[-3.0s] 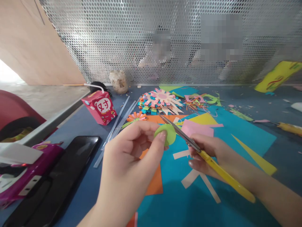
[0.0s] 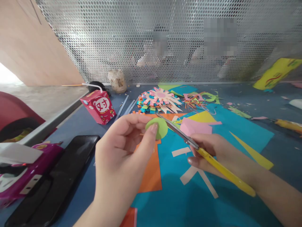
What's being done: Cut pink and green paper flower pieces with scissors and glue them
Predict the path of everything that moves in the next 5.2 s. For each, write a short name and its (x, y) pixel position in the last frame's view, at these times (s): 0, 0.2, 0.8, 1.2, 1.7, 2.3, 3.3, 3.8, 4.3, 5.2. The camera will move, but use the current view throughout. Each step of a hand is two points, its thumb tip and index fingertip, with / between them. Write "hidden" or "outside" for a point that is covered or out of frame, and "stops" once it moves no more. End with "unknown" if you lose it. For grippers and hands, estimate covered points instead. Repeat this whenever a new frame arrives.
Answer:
green paper circle: (157, 129) (156, 127) (159, 124) (162, 127) (162, 128) (162, 127) (161, 133) stops
left hand: (155, 124)/(155, 123) (154, 123)/(152, 122) (157, 125)/(149, 106) (159, 126)/(148, 109) (160, 125)/(149, 110) (161, 128)/(155, 118) (161, 127)/(150, 118) (161, 128)/(151, 118) (161, 127)/(149, 117) (159, 127)/(149, 117)
right hand: (183, 160)/(199, 159) (183, 160)/(200, 160) (182, 155)/(195, 154) (181, 159)/(193, 154) (183, 159)/(196, 157) (182, 156)/(193, 154) unknown

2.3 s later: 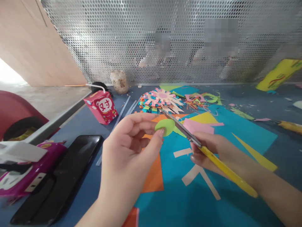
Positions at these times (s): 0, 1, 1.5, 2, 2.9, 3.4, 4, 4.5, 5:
scissors with yellow and red handles: (205, 150) hidden hidden (206, 154) hidden hidden (205, 155) (204, 154) (205, 139)
green paper circle: (165, 127) (164, 133) (165, 135) (165, 135) (164, 134) (162, 134) (161, 134) (159, 133) (159, 126)
left hand: (164, 128)/(158, 119) (164, 128)/(154, 119) (164, 128)/(154, 119) (164, 128)/(152, 118) (162, 127)/(152, 118) (163, 127)/(152, 117) stops

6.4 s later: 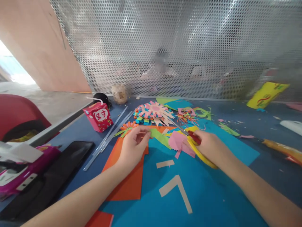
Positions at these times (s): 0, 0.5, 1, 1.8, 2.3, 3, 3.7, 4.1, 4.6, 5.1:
scissors with yellow and red handles: (192, 139) (192, 138) (190, 138) (186, 138) (187, 143) (176, 182) (176, 179) (176, 179) (175, 180) (174, 183)
green paper circle: (154, 133) (155, 148) (166, 160) stops
left hand: (149, 133)/(150, 132) (153, 141)/(156, 141) (165, 137)/(170, 120) (161, 124)/(160, 110) (134, 151)/(135, 139) (145, 158)/(156, 150) (153, 163)/(163, 149) (151, 164)/(154, 142) (153, 165)/(138, 159) (159, 168)/(147, 157)
right hand: (187, 138)/(192, 142) (190, 140)/(198, 137) (183, 141)/(186, 136) (184, 139)/(188, 140) (182, 147)/(185, 141) (190, 185)/(178, 176) (188, 186)/(178, 172) (189, 186)/(180, 172) (188, 185)/(178, 173) (188, 188)/(178, 174)

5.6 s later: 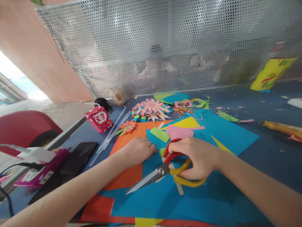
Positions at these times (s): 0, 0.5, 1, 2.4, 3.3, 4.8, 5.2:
scissors with yellow and red handles: (168, 170) (184, 140) (211, 107) (183, 124) (176, 139) (187, 125) (187, 128)
green paper circle: (162, 152) (162, 152) (162, 152) (159, 143) hidden (154, 141) (156, 145)
left hand: (156, 151)/(150, 154) (156, 116)/(153, 121) (182, 100)/(182, 95) (158, 140)/(158, 137) (169, 176)/(168, 180) (160, 140)/(157, 140) (158, 145)/(160, 144)
right hand: (180, 174)/(171, 163) (184, 150)/(182, 137) (202, 113)/(208, 108) (184, 128)/(186, 122) (173, 148)/(172, 138) (175, 135)/(181, 128) (177, 132)/(183, 127)

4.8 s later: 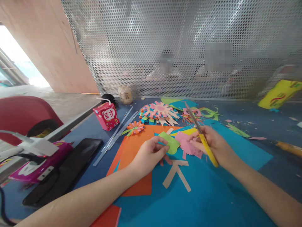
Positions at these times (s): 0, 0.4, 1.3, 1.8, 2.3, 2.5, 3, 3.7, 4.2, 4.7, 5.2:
scissors with yellow and red handles: (201, 134) (200, 137) (198, 133) (197, 131) (193, 133) (193, 134) (193, 136) (198, 137) stops
green paper circle: (172, 148) (174, 152) (187, 147) (187, 146) (182, 144) (181, 152) (182, 164) hidden hidden (181, 177) (162, 154)
yellow hot glue gun: (292, 149) (292, 149) (292, 149) (292, 149) (292, 149) (292, 149) (292, 149) (292, 149) (285, 140) (275, 127) (209, 125)
pink scalloped paper circle: (188, 146) (188, 145) (192, 147) (192, 147) (192, 147) (192, 147) (192, 147) (180, 154) (180, 157) stops
small pink paper scrap: (258, 138) (258, 138) (258, 138) (258, 138) (258, 138) (258, 138) (258, 138) (258, 138) (258, 138) (223, 123) (178, 136)
left hand: (174, 147)/(168, 146) (170, 151)/(172, 150) (184, 144)/(184, 142) (183, 143)/(184, 142) (179, 141)/(181, 144) (175, 147)/(179, 151) (180, 159)/(183, 163) (174, 171)/(186, 170) (169, 142)/(174, 146) (175, 175)/(185, 181) (165, 147)/(166, 152)
right hand: (188, 143)/(195, 137) (190, 141)/(195, 135) (198, 136)/(200, 130) (196, 135)/(198, 130) (193, 138)/(199, 134) (194, 138)/(199, 132) (193, 144)/(187, 143) (231, 128)/(227, 124) unknown

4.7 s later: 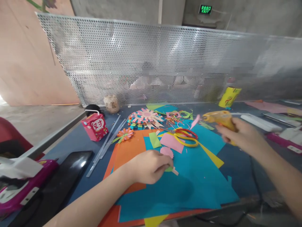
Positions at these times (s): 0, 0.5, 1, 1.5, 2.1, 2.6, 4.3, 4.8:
green paper circle: (169, 168) (152, 151) (160, 153) stops
yellow hot glue gun: (222, 120) (185, 124) (187, 124) (192, 120) (205, 111) (208, 111) (188, 131) (187, 138)
small pink paper scrap: (195, 122) (165, 137) (166, 140) (156, 128) (180, 110) (176, 114) (157, 135) (157, 135)
left hand: (164, 167)/(172, 171) (154, 145)/(155, 150) (164, 153)/(162, 150) (158, 131)/(157, 137) (180, 112)/(177, 112) (176, 118)/(174, 117) (173, 184)/(174, 155) (171, 187)/(174, 156)
right hand: (215, 126)/(221, 129) (182, 130)/(188, 128) (185, 130)/(190, 128) (186, 127)/(193, 124) (198, 115)/(199, 114) (201, 116)/(201, 115) (186, 137)/(189, 143) (186, 145)/(189, 151)

